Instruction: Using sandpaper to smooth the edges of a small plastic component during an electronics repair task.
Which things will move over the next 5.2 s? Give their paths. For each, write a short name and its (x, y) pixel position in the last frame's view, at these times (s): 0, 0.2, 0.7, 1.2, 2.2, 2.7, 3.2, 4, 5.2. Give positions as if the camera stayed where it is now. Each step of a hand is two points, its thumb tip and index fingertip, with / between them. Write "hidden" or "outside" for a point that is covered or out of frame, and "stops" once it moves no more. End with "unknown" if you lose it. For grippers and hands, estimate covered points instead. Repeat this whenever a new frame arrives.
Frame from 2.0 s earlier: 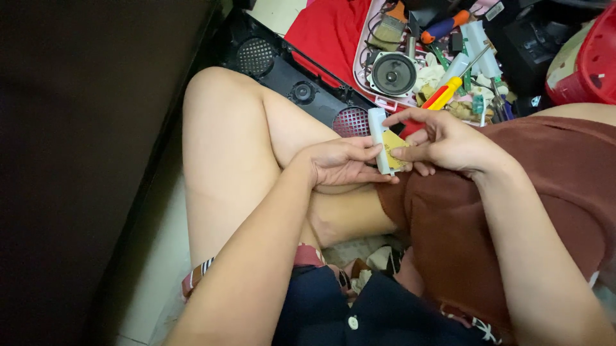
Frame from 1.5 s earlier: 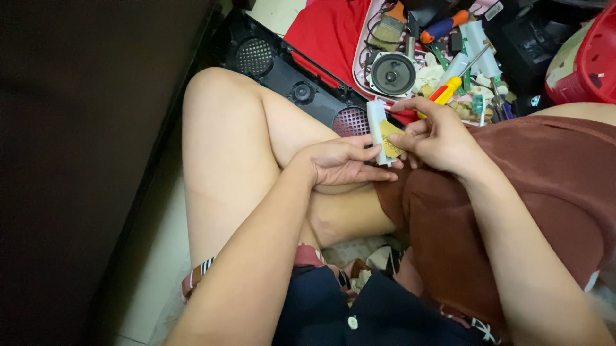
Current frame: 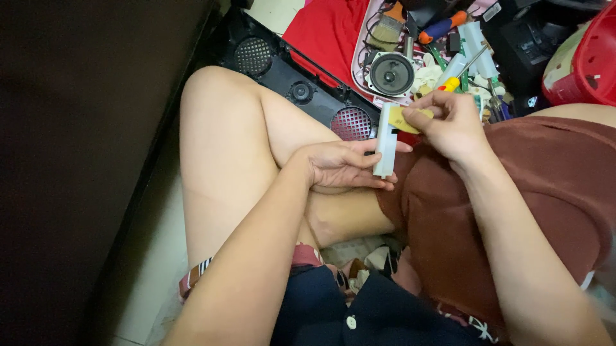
yellow sandpaper piece: (409, 119) (410, 116) (408, 116) (406, 119) (402, 120) (398, 121) (389, 143) (395, 119) (387, 122)
left hand: (379, 155)/(403, 147) (379, 153)/(403, 145) (381, 152)/(404, 145) (378, 154)/(402, 146) (381, 155)/(401, 152) (379, 154)/(398, 151) (377, 154)/(393, 157) (378, 152)/(399, 147) (375, 143)/(390, 153)
right hand: (410, 112)/(411, 109) (411, 111)/(412, 108) (412, 111)/(412, 109) (406, 113)/(408, 111) (383, 128)/(390, 110) (400, 115)/(400, 107) (383, 144)/(384, 119) (395, 117)/(403, 107) (384, 120)/(400, 120)

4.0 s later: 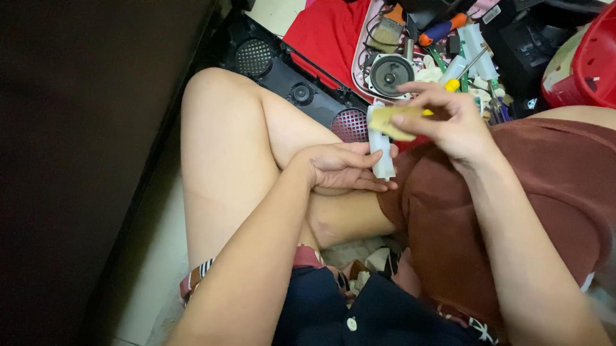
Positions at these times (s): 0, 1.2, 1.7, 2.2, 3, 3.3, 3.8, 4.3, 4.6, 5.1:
white plastic strip component: (380, 142) (382, 148) (384, 150) (391, 150) (377, 149) (375, 149) (379, 154) (370, 152) (376, 149) (378, 146)
yellow sandpaper piece: (395, 122) (387, 125) (380, 131) (404, 109) (385, 134) (383, 144) (389, 131) (376, 135) (394, 117) (396, 117)
left hand: (378, 154)/(399, 149) (374, 145)/(390, 155) (375, 153)/(390, 159) (380, 160)/(390, 158) (376, 157)/(386, 145) (375, 160)/(392, 142) (375, 160)/(392, 150) (375, 154)/(391, 149) (377, 159)/(398, 147) (377, 150)/(397, 144)
right hand: (394, 119)/(403, 110) (384, 122)/(399, 123) (380, 131)/(390, 125) (408, 106)/(416, 108) (390, 133)/(396, 128) (384, 144)/(393, 138) (392, 134)/(399, 128) (375, 135)/(387, 127) (394, 116)/(404, 112) (396, 118)/(405, 112)

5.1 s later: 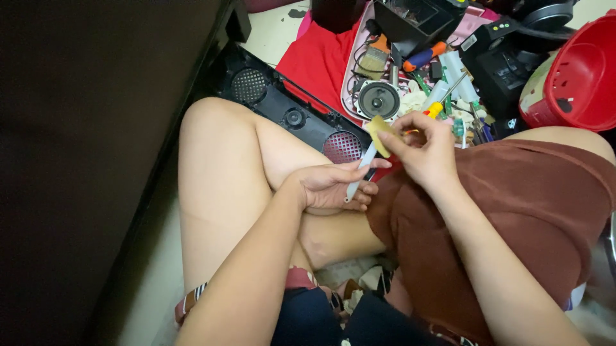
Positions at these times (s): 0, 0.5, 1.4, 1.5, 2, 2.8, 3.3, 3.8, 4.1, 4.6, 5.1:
yellow sandpaper piece: (382, 136) (355, 181) (356, 191) (355, 189) (357, 199) (356, 199) (356, 193) (359, 186) (367, 168) (371, 185) (382, 147)
left hand: (366, 167)/(385, 161) (344, 132)/(381, 166) (360, 156)/(379, 165) (362, 154)/(382, 163) (361, 149)/(379, 162) (363, 156)/(384, 168) (362, 159)/(379, 160) (362, 162)/(380, 150) (364, 167)/(383, 150) (365, 167)/(377, 148) (365, 159)/(377, 169)
right hand: (383, 136)/(391, 131) (361, 183)/(359, 177) (359, 194)/(349, 185) (357, 194)/(347, 186) (361, 196)/(350, 189) (358, 196)/(349, 186) (360, 191)/(351, 182) (362, 187)/(355, 175) (372, 168)/(367, 154) (376, 184)/(366, 175) (390, 151)/(384, 136)

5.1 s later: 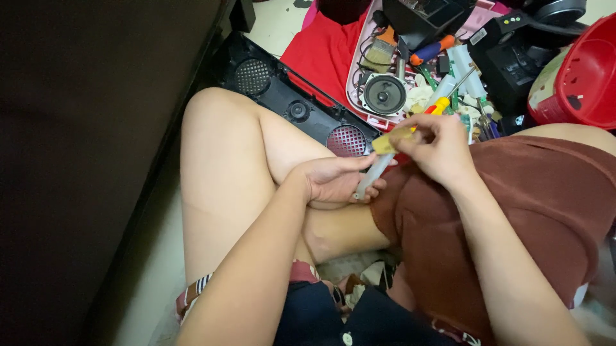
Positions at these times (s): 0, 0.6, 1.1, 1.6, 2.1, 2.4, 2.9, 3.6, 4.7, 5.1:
white plastic strip component: (378, 166) (367, 156) (371, 154) (372, 151) (372, 152) (371, 152) (373, 153) (372, 152) (351, 122) (349, 121)
yellow sandpaper piece: (391, 142) (394, 132) (385, 145) (396, 140) (406, 133) (389, 152) (393, 146) (392, 144) (397, 183) hidden
left hand: (372, 154)/(384, 164) (365, 143)/(392, 158) (362, 143)/(384, 164) (362, 140)/(388, 164) (364, 140)/(393, 153) (363, 143)/(387, 162) (365, 142)/(387, 165) (365, 142)/(383, 168) (342, 110)/(368, 118) (339, 104)/(360, 125)
right hand: (399, 146)/(393, 130) (400, 128)/(406, 124) (389, 145)/(393, 137) (399, 140)/(403, 133) (408, 130)/(411, 129) (389, 155)/(392, 149) (391, 145)/(396, 142) (389, 144)/(394, 142) (395, 184)/(401, 179) (405, 156)/(399, 138)

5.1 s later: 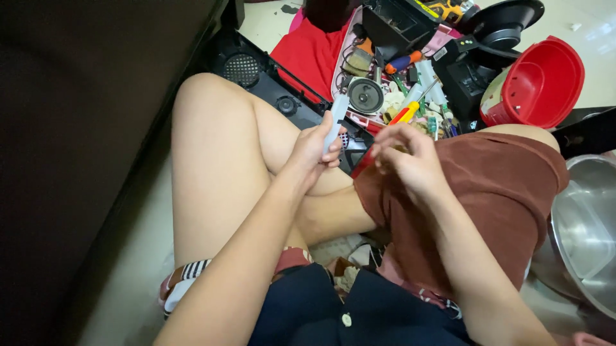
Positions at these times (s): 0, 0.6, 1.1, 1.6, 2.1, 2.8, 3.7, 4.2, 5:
white plastic strip component: (334, 124) (330, 124) (330, 129) (327, 111) (354, 119) (275, 109) (272, 118) (269, 111) (270, 113)
left hand: (326, 108)/(343, 129) (320, 125)/(333, 126) (319, 124)/(330, 126) (273, 99)/(273, 96) (239, 82)/(233, 69) (233, 74)/(238, 80) (233, 79)/(240, 82) stops
right hand: (383, 155)/(379, 139) (344, 130)/(333, 123) (348, 129)/(346, 112) (335, 116)/(333, 123) (361, 124)/(358, 129) (286, 110)/(287, 109) (285, 118)/(284, 118) stops

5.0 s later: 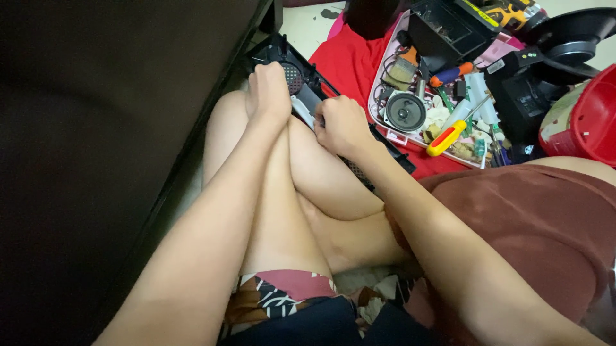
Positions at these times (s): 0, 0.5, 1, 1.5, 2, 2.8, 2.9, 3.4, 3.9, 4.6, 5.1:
white plastic strip component: (312, 121) (313, 122) (312, 126) (312, 129) (310, 131) (316, 133) stops
left hand: (280, 83)/(284, 89) (278, 86)/(285, 89) (279, 85)/(285, 89) (278, 86)/(285, 88) (285, 104)/(280, 88) (289, 101)/(285, 89) (285, 100)/(281, 88) (288, 101)/(280, 87) (288, 100)/(281, 88) (299, 109)/(282, 92) (311, 123)/(284, 95)
right hand: (324, 124)/(324, 123) (329, 124)/(325, 124) (326, 129)/(326, 128) (324, 129)/(322, 128) (317, 129)/(319, 132) (308, 123)/(314, 120) (307, 122)/(315, 120) (313, 125)/(314, 115) (314, 119)/(316, 120) (454, 120)/(469, 116) (447, 123)/(473, 116)

